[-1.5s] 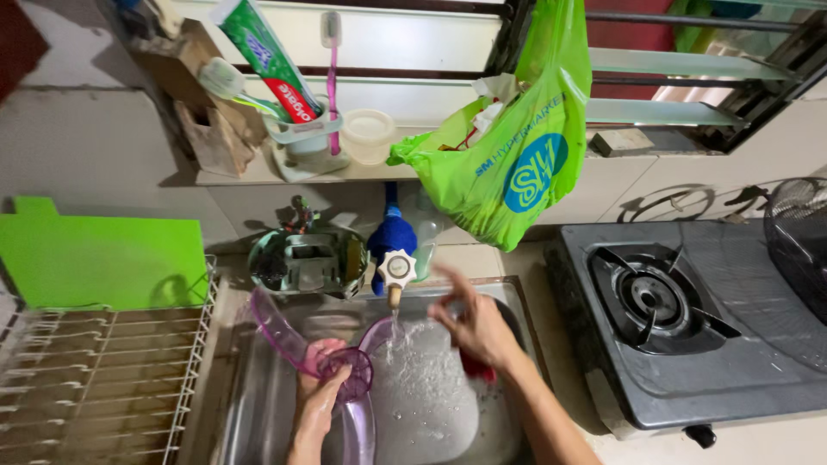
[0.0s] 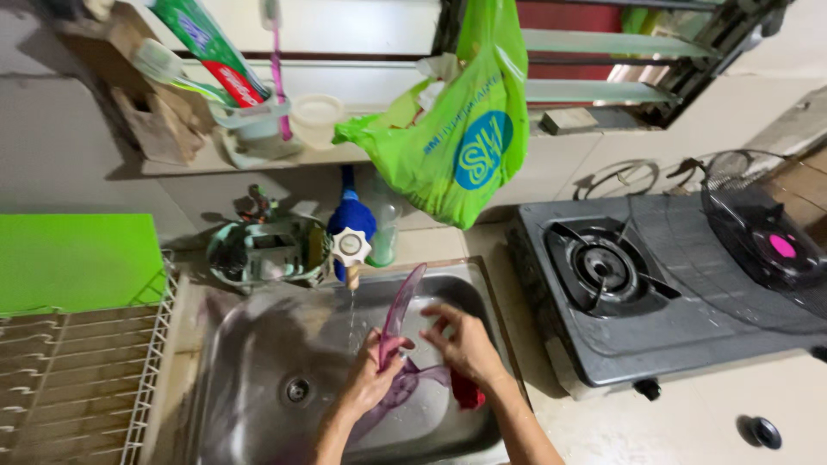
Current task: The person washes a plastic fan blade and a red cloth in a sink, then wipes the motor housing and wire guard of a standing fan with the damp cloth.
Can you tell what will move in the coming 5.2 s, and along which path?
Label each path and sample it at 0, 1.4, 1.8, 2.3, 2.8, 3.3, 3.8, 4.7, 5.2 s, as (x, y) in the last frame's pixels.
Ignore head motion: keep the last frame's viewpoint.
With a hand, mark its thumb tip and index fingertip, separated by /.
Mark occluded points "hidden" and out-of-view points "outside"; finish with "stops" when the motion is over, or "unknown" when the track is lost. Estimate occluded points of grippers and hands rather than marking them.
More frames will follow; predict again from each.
translucent purple fan blade: (398, 377) (517, 441) (503, 424) stops
red cloth: (467, 390) (486, 361) (468, 365) (442, 362) (416, 353) (397, 346) (400, 346) (401, 349) (451, 353)
left hand: (399, 357)/(405, 347) (517, 439)/(504, 402) (428, 361)/(466, 366) (450, 370)/(465, 375) (417, 352)/(412, 357) (396, 345)/(395, 349) (387, 340)/(395, 326) (398, 287)/(396, 287) (420, 291)/(421, 275)
right hand: (421, 334)/(422, 314) (473, 302)/(471, 298) (476, 298)/(468, 296) (431, 314)/(406, 306) (392, 307)/(384, 300) (399, 311)/(400, 312) (410, 353)/(411, 329) (440, 314)/(436, 308) (447, 341)/(432, 311)

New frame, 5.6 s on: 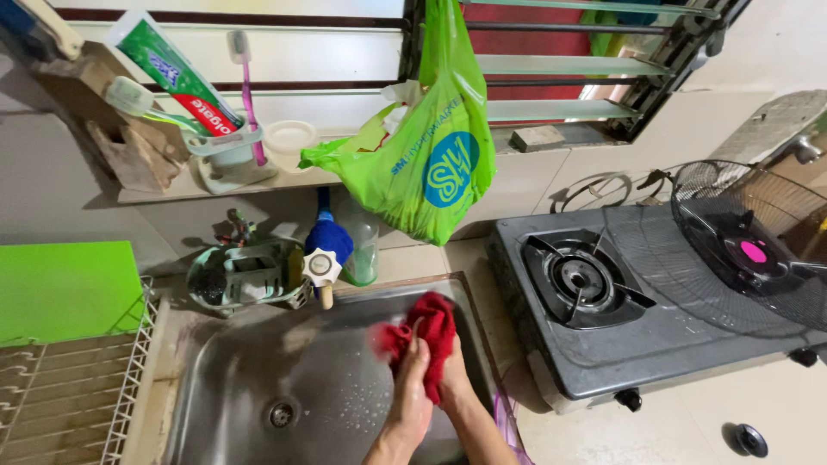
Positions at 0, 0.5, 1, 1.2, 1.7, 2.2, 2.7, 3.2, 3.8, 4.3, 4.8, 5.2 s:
translucent purple fan blade: (508, 426) (508, 426) outside (482, 463) (428, 393) (429, 394) (446, 384) (398, 358) (358, 328) (362, 324) (425, 326) (409, 352)
red cloth: (424, 338) (503, 344) (530, 387) (532, 386) (430, 356) (419, 329) (447, 297) (461, 316) (444, 357) (438, 350) (455, 337) (494, 305)
left hand: (418, 340)/(429, 314) (457, 434)/(453, 419) (495, 464)/(486, 450) (468, 456)/(468, 441) (418, 384)/(415, 366) (416, 378)/(413, 359) (452, 393)/(438, 361) (410, 360)/(392, 332) (367, 328)/(349, 298) (367, 326)/(350, 297) (424, 327)/(405, 303) (396, 347)/(380, 327)
right hand: (428, 315)/(420, 307) (508, 320)/(490, 317) (533, 381)/(527, 357) (527, 376)/(508, 355) (420, 346)/(427, 329) (418, 316)/(428, 299) (463, 269)/(455, 273) (457, 330)/(452, 312) (445, 360)/(438, 351) (442, 342)/(444, 332) (455, 315)/(437, 302) (500, 287)/(496, 274)

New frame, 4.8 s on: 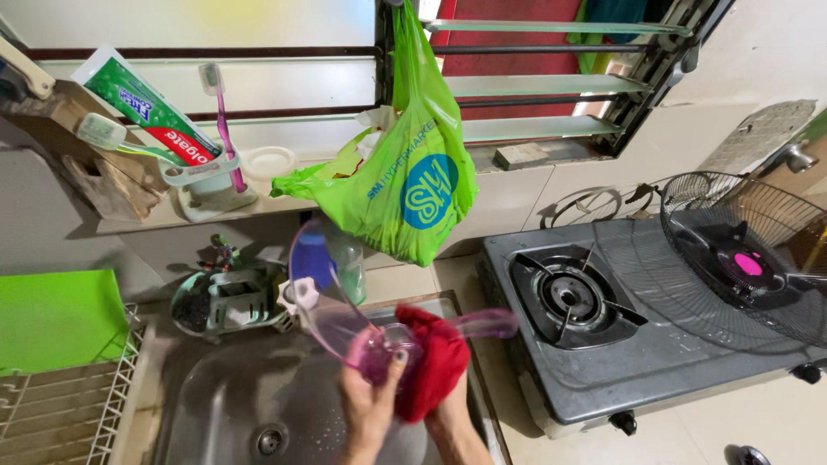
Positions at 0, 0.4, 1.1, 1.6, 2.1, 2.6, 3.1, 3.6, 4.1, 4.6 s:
translucent purple fan blade: (385, 355) (375, 382) (377, 386) (377, 373) (395, 363) (399, 359) (346, 363) (384, 378) (387, 378) (387, 395)
red cloth: (432, 362) (471, 326) (441, 307) (430, 340) (443, 380) (455, 378) (477, 386) (434, 366) (459, 334) (482, 312)
left hand: (398, 354)/(379, 330) (374, 376)/(359, 356) (372, 393)/(356, 374) (366, 382)/(353, 361) (384, 374)/(375, 352) (387, 391)/(370, 364) (366, 364)/(341, 344) (392, 367)/(377, 366) (392, 374)/(373, 369) (388, 392)/(374, 387)
right hand: (430, 339)/(412, 327) (476, 307)/(472, 294) (435, 289)/(441, 278) (423, 339)/(422, 318) (419, 395)/(423, 367) (451, 381)/(448, 366) (465, 375)/(461, 368) (425, 346)/(415, 332) (458, 317)/(459, 305) (487, 297)/(486, 297)

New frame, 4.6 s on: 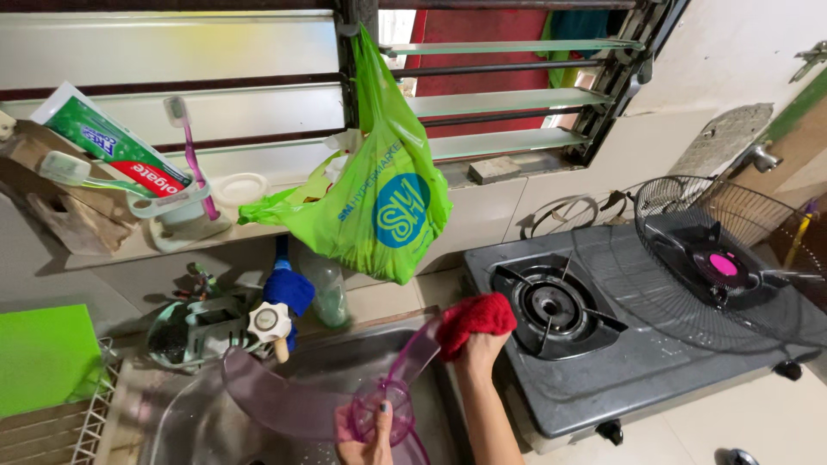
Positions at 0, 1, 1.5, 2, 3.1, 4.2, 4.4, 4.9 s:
translucent purple fan blade: (381, 409) (438, 404) (463, 441) (591, 420) outside outside outside outside
red cloth: (474, 322) (510, 376) (576, 421) (734, 407) outside outside outside outside
left hand: (383, 406)/(368, 402) (443, 405)/(428, 397) (473, 440)/(453, 429) (602, 421)/(576, 407) outside/(780, 411) outside outside outside
right hand: (478, 307)/(477, 307) (527, 355)/(525, 348) (612, 388)/(603, 382) (772, 380)/(764, 369) outside outside outside outside

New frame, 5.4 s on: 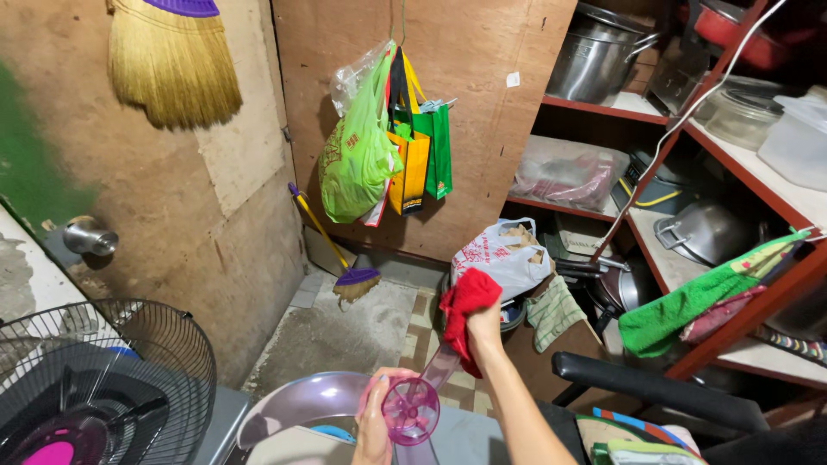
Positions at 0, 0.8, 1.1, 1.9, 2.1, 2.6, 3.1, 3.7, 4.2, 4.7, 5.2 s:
translucent purple fan blade: (410, 409) (412, 388) (418, 394) (420, 386) (419, 373) (409, 361) (400, 359) (403, 354) (412, 352) stops
red cloth: (468, 310) (465, 314) (480, 317) (497, 299) (463, 326) (423, 363) (446, 368) (432, 382) (433, 391) (433, 402) (435, 399)
left hand: (382, 378)/(404, 374) (391, 362)/(413, 360) (402, 366)/(423, 365) (396, 354)/(419, 352) (390, 344)/(411, 339) (388, 332)/(399, 324) (375, 333)/(394, 327) (385, 326)/(404, 323) (395, 330)/(415, 328) (407, 331)/(422, 329) (405, 332)/(415, 327)
right hand: (464, 287)/(465, 279) (463, 304)/(473, 285) (480, 283)/(485, 279) (504, 276)/(496, 271) (453, 323)/(462, 310) (417, 376)/(419, 350) (431, 359)/(433, 334) (414, 388)/(420, 342) (418, 387)/(427, 365) (425, 395)/(439, 368) (437, 392)/(431, 366)

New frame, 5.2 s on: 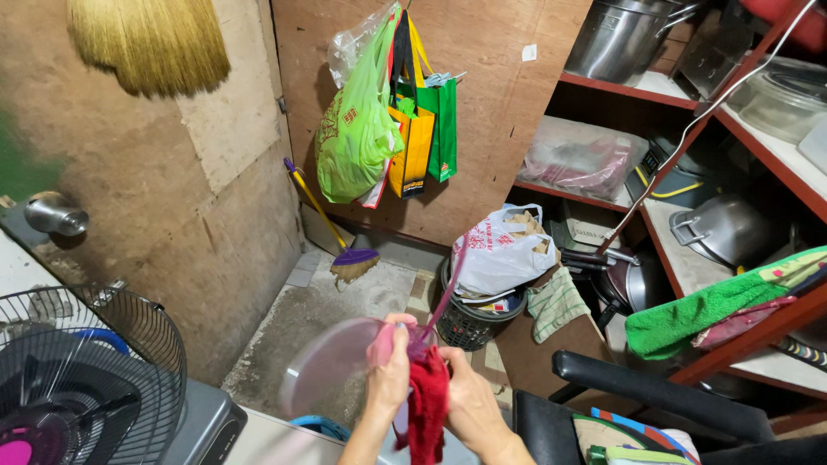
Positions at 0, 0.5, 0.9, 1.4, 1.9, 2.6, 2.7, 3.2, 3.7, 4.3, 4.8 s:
translucent purple fan blade: (411, 351) (407, 342) (413, 346) (415, 349) (404, 344) (444, 355) (443, 353) (425, 355) (418, 371) (415, 364) (377, 372)
red cloth: (426, 400) (413, 402) (432, 382) (429, 369) (417, 388) (471, 389) (469, 391) (463, 384) (498, 304) (429, 370) (431, 349)
left hand: (397, 328)/(409, 323) (388, 321)/(406, 319) (392, 326)/(416, 318) (396, 333)/(418, 321) (382, 329)/(394, 324) (378, 350)/(380, 361) (395, 362)/(404, 355) (419, 353)/(417, 340) (419, 379)/(407, 356) (401, 348)/(411, 339) (365, 354)/(378, 352)
right hand: (430, 394)/(424, 366) (417, 396)/(412, 364) (419, 366)/(422, 339) (415, 357)/(420, 335) (411, 395)/(412, 359) (476, 358)/(464, 352) (475, 351)/(458, 348) (460, 340)/(444, 324) (516, 274)/(509, 276) (423, 351)/(427, 331) (431, 332)/(433, 315)

